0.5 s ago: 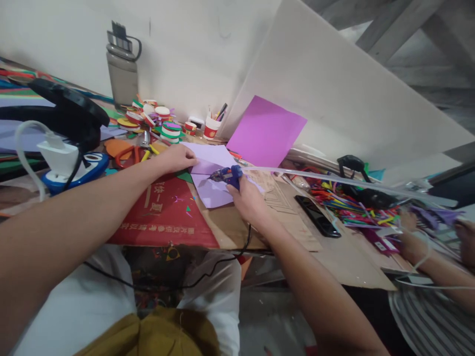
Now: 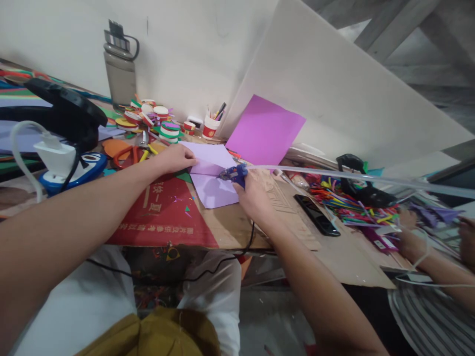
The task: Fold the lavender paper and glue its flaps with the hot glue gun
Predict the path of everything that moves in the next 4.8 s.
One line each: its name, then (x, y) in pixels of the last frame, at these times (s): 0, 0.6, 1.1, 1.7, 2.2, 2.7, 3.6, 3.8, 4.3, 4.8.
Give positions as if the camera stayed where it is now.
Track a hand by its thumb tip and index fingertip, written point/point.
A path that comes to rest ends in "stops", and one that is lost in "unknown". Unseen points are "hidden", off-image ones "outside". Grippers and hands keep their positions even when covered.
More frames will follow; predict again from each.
blue hot glue gun: (236, 174) (232, 176) (225, 176) (221, 176) (222, 175) (219, 174) (229, 177) (239, 173) (246, 173) (249, 174)
right hand: (236, 182)/(238, 178) (232, 186)/(234, 181) (226, 186)/(228, 181) (222, 186)/(224, 180) (221, 185)/(223, 179) (219, 185)/(222, 180) (229, 186)/(229, 181) (236, 182)/(235, 178) (243, 180)/(242, 182) (246, 181)/(248, 177)

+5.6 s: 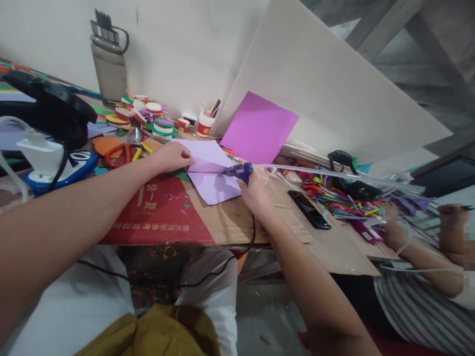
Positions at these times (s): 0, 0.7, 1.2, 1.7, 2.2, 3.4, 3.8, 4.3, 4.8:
blue hot glue gun: (242, 171) (236, 173) (241, 172) (236, 173) (236, 175) (241, 173) (254, 175) (272, 176) (261, 180)
left hand: (193, 162)/(188, 167) (193, 162)/(188, 168) (192, 162)/(187, 167) (192, 162)/(187, 168) (192, 162)/(187, 168) (193, 162)/(187, 168) (194, 167)/(186, 172) (200, 178)/(204, 173) (194, 179)/(194, 180)
right hand: (240, 178)/(243, 172) (236, 180)/(238, 174) (240, 180)/(241, 175) (236, 181)/(237, 176) (232, 183)/(235, 177) (239, 180)/(235, 185) (250, 178)/(251, 182) (268, 173)/(267, 176) (266, 179)/(268, 182)

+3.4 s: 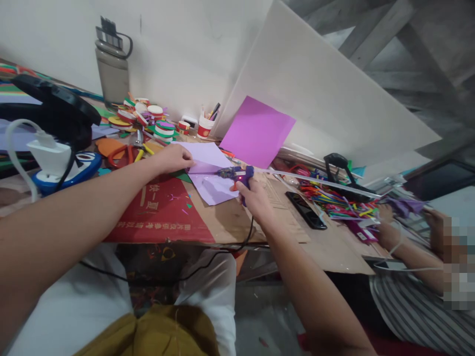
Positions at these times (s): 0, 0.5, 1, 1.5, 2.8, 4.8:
blue hot glue gun: (240, 174) (253, 176) (271, 178) (259, 182) stops
left hand: (194, 164)/(188, 170) (195, 168)/(187, 173) (200, 179)/(205, 174) (195, 180)/(195, 181) (200, 162)/(197, 162) (204, 168)/(204, 157)
right hand: (238, 181)/(235, 186) (249, 179)/(250, 183) (266, 175)/(266, 178) (264, 180)/(266, 183) (212, 190)/(215, 171) (218, 180)/(222, 174)

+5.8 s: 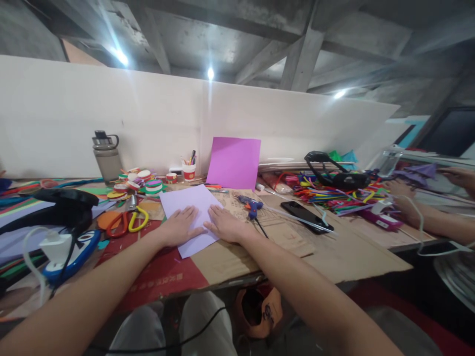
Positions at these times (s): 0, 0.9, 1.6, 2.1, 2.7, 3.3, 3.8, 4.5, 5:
blue hot glue gun: (252, 205) (252, 205) (252, 205) (252, 205) (252, 205) (252, 205) (252, 205) (248, 201) (239, 192)
left hand: (204, 229)/(198, 211) (200, 231)/(194, 210) (196, 224)/(196, 211) (195, 227)/(199, 214) (192, 233)/(195, 213) (195, 230)/(198, 219) (196, 220)/(196, 222) (197, 224)/(196, 224) (197, 225)/(195, 225)
right hand: (204, 225)/(208, 211) (208, 222)/(211, 218) (201, 227)/(197, 217) (206, 227)/(201, 216) (210, 224)/(206, 218) (206, 220)/(208, 222) (212, 217)/(211, 218) (242, 197)/(249, 199) unknown

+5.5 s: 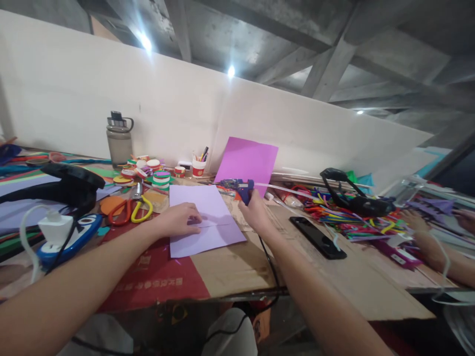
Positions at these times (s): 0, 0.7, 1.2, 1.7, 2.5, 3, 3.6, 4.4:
blue hot glue gun: (240, 187) (243, 192) (242, 193) (243, 195) (232, 219) (236, 216) (245, 213) (249, 208)
left hand: (201, 229)/(202, 223) (202, 225)/(202, 223) (202, 227)/(203, 225) (204, 221)/(203, 222) (207, 218)/(204, 220) (207, 225)/(212, 221) (209, 226)/(216, 220) (214, 218)/(216, 217)
right hand: (242, 200)/(243, 194) (243, 201)/(243, 194) (239, 203)/(236, 195) (238, 206)/(235, 201) (236, 228)/(233, 223) (241, 226)/(237, 220) (248, 221)/(246, 216) (250, 216)/(250, 208)

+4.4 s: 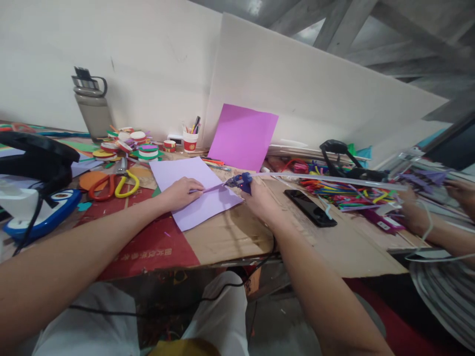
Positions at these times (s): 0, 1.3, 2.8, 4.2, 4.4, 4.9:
blue hot glue gun: (240, 181) (234, 183) (242, 183) (235, 186) (234, 186) (228, 188)
right hand: (242, 190)/(242, 182) (235, 193)/(234, 184) (240, 190)/(241, 182) (238, 196)/(236, 191) (236, 196)/(234, 190) (230, 197)/(228, 191)

